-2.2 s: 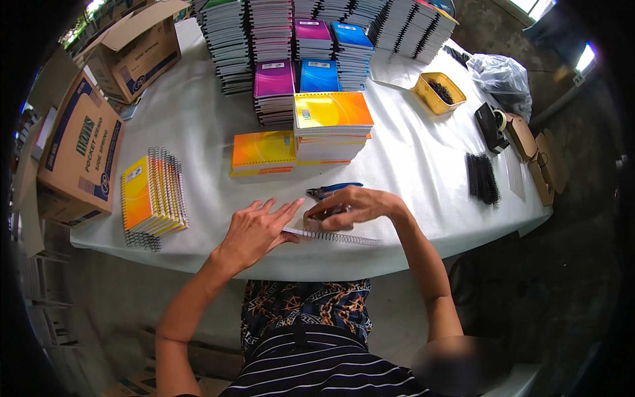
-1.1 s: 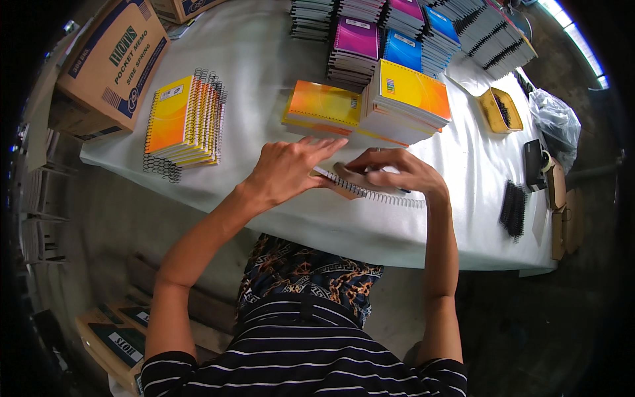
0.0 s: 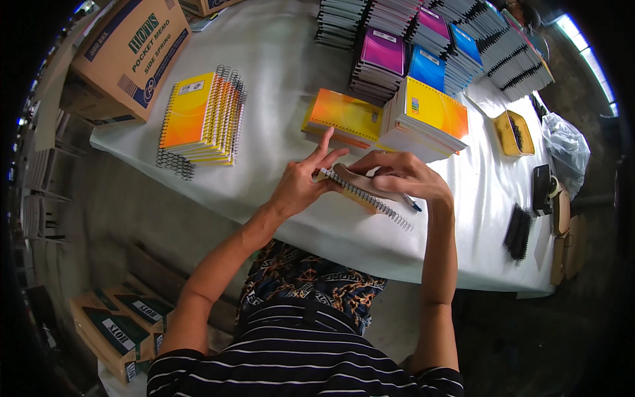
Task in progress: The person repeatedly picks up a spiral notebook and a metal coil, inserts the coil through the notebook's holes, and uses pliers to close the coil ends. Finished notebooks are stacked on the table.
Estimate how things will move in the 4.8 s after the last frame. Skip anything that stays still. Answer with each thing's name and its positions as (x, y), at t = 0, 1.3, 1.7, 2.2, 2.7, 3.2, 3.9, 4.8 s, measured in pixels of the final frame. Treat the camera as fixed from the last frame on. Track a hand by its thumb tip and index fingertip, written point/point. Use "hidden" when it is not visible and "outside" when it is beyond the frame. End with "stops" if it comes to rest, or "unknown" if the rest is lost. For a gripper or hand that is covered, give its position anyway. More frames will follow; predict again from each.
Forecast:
yellow-orange pocket notebook: (349, 193) (353, 172) (337, 154) (184, 105) stops
yellow-orange pocket notebook: (346, 114) (346, 114) (346, 114) (346, 114) (346, 114) (335, 113) (342, 119) (367, 203)
black spiral coil: (367, 198) (363, 172) (345, 162) (202, 97) stops
curved brown pad: (367, 183) (457, 201) stops
blue-handled pliers: (410, 202) (368, 229) (354, 220) (394, 184) (413, 196) stops
left hand: (339, 188)/(330, 125) (341, 190)/(357, 155) (317, 180)/(334, 143) (208, 146)/(195, 107) (257, 182)/(250, 138) (325, 202)/(326, 163) (351, 169)/(343, 126) (364, 210)/(384, 175)
right hand: (376, 180)/(355, 169) (357, 238)/(366, 208) (364, 221)/(353, 207) (394, 191)/(407, 170) (346, 143)/(345, 133) (341, 133)/(346, 128) (354, 133)/(361, 139) (355, 215)/(362, 197)

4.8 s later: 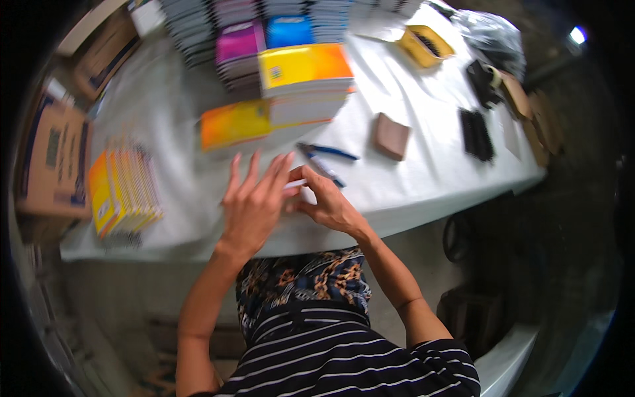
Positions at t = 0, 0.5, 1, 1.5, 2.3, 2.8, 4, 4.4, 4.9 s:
yellow-orange pocket notebook: (291, 187) (289, 192) (287, 192) (268, 193) (268, 191) (274, 206) (270, 193) (259, 195) (263, 195)
black spiral coil: hidden hidden (450, 120) (347, 165) (345, 177) (335, 214) (306, 189) (297, 192) (281, 195)
curved brown pad: (391, 137) (391, 137) (391, 137) (391, 137) (391, 137) (392, 134) (292, 176) (281, 173) (264, 173)
bundle of black coils: (476, 135) (476, 137) (445, 128) stops
left hand: (292, 194)/(290, 152) (278, 192)/(290, 155) (283, 193)/(293, 156) (286, 189)/(293, 153) (282, 190)/(295, 150) (286, 213)/(300, 169) (263, 202)/(264, 157) (260, 197)/(229, 138) (253, 197)/(228, 148)
right hand: (289, 203)/(286, 183) (466, 121)/(488, 126) (450, 109)/(454, 110) (341, 170)/(339, 161) (315, 185)/(318, 174) (383, 157)/(377, 130) (311, 177)/(283, 169) (291, 179)/(276, 171) (284, 165)/(254, 167)

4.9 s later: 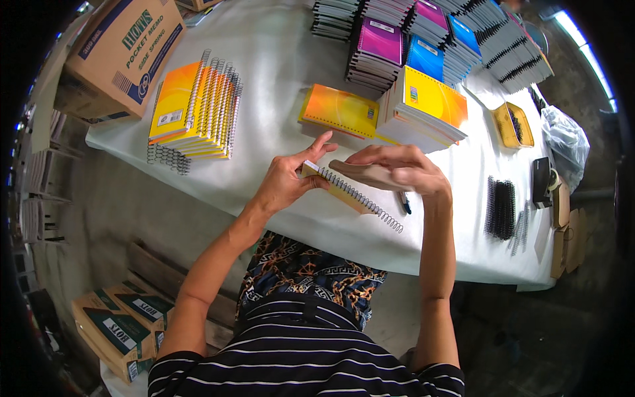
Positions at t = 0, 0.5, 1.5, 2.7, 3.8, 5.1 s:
yellow-orange pocket notebook: (339, 189) (336, 190) (353, 159) (149, 60) (194, 96) (194, 96)
yellow-orange pocket notebook: (342, 110) (342, 110) (342, 110) (342, 110) (342, 110) (337, 186)
black spiral coil: (362, 198) (348, 194) (361, 161) (136, 47) (169, 106) (169, 106)
curved brown pad: (369, 175) (390, 179) (447, 175) stops
blue-handled pliers: (405, 201) (405, 201) (360, 207) (405, 180) stops
left hand: (328, 185)/(330, 130) (325, 193)/(331, 140) (337, 177)/(355, 138) (103, 77)/(136, 20) (175, 74)/(198, 80) (337, 195)/(350, 171)
right hand: (394, 179)/(355, 162) (405, 188)/(388, 164) (350, 221)/(355, 192) (209, 64)/(208, 26) (225, 69)/(234, 73) (350, 195)/(361, 182)

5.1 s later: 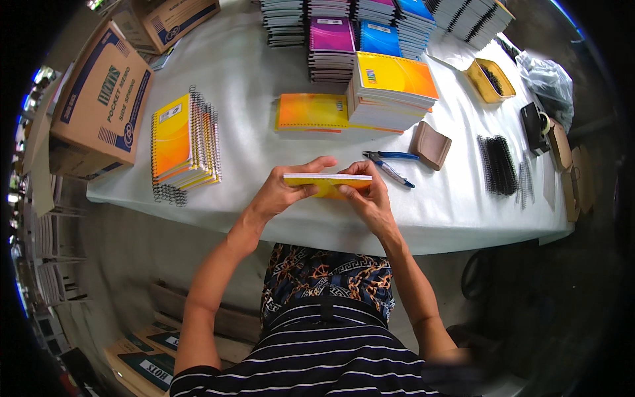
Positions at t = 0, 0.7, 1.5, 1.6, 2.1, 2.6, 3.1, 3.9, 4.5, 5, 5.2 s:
yellow-orange pocket notebook: (326, 184) (320, 190) (316, 186) (318, 187) (317, 184) (318, 187) (332, 197) (330, 188) (333, 182) (338, 181) (341, 180)
black spiral coil: hidden (489, 151) (478, 133) (426, 166) (388, 190) (393, 200) (388, 217) (382, 198) (380, 192) (371, 189) (370, 182)
curved brown pad: (431, 145) (431, 145) (431, 145) (431, 145) (431, 145) (431, 145) (421, 168) (366, 182) (365, 172) (351, 167) (359, 166)
left hand: (323, 191)/(332, 166) (352, 197)/(362, 163) (357, 193)/(357, 157) (359, 192)/(359, 158) (357, 195)/(361, 161) (355, 199)/(365, 172) (340, 208)/(363, 161) (338, 199)/(355, 146) (332, 186)/(321, 120) (332, 176)/(306, 121) (331, 177)/(307, 122)
right hand: (338, 189)/(346, 174) (475, 148)/(479, 147) (471, 141)/(471, 130) (421, 166)/(420, 151) (370, 192)/(366, 182) (370, 196)/(371, 181) (424, 177)/(409, 161) (380, 192)/(357, 176) (371, 176)/(345, 163) (372, 168)/(345, 156) (362, 171)/(346, 157)

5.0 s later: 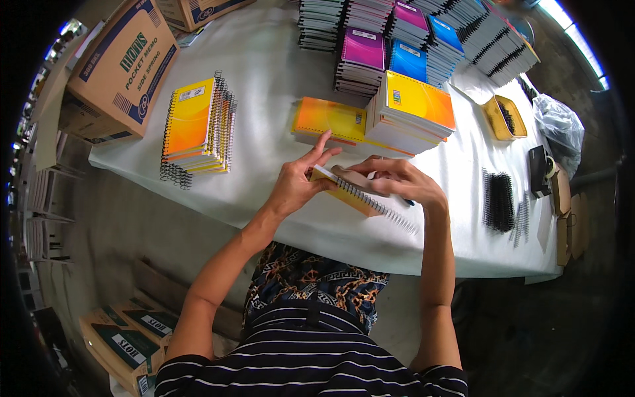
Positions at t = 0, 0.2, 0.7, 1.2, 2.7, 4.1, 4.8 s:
yellow-orange pocket notebook: (345, 193) (348, 192) (349, 195) (327, 168) (186, 115) (181, 118) (181, 118)
yellow-orange pocket notebook: (331, 119) (331, 119) (331, 119) (331, 119) (331, 119) (347, 184) (343, 192)
black spiral coil: (377, 205) (376, 199) (363, 196) (337, 166) (204, 111) stops
curved brown pad: (361, 182) (369, 181) (355, 174) (440, 178) stops
left hand: (340, 186)/(324, 128) (339, 187)/(325, 129) (340, 189)/(321, 128) (334, 185)/(340, 156) (216, 151)/(201, 102) (333, 202)/(350, 167) (356, 201)/(356, 141)
right hand: (382, 186)/(357, 169) (371, 186)/(357, 171) (364, 184)/(348, 166) (418, 189)/(424, 166) (355, 167)/(353, 145) (366, 208)/(396, 169) (348, 203)/(358, 191)

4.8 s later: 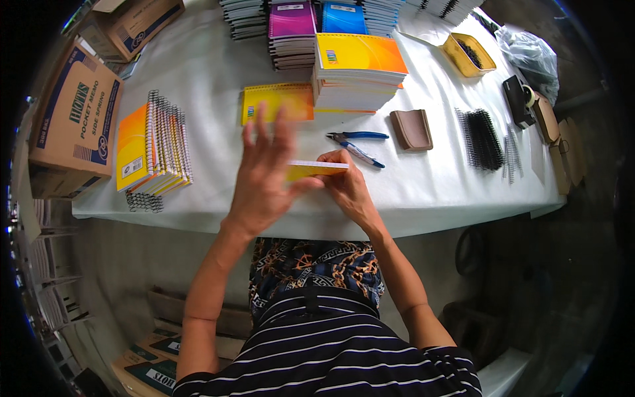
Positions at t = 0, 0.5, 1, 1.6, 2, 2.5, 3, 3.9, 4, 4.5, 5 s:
yellow-orange pocket notebook: (306, 170) (296, 173) (295, 175) (293, 172) (296, 171) (298, 167) (299, 167) (293, 184) (292, 181) (293, 176) (305, 172)
black spiral coil: hidden (459, 120) (454, 118) (382, 150) (365, 171) (363, 160) (363, 162) (366, 210) (370, 202) (355, 181) (352, 156)
curved brown pad: (411, 130) (411, 130) (411, 130) (411, 130) (411, 130) (411, 130) (411, 130) (411, 130) (410, 130) (340, 163) (339, 140)
left hand: (316, 176)/(295, 114) (331, 178)/(344, 141) (331, 177)/(340, 139) (336, 180)/(341, 142) (339, 181)/(341, 146) (336, 177)/(338, 140) (337, 177)/(338, 140) (329, 199)/(342, 171) (326, 197)/(340, 165) (306, 188)/(309, 145) (305, 170)/(308, 125)
right hand: (315, 179)/(322, 165) (458, 116)/(465, 113) (454, 116)/(460, 115) (375, 150)/(368, 136) (353, 175)/(346, 166) (352, 166)/(350, 158) (350, 167)/(350, 157) (407, 150)/(399, 127) (410, 149)/(401, 122) (347, 179)/(327, 162) (350, 155)/(327, 140)

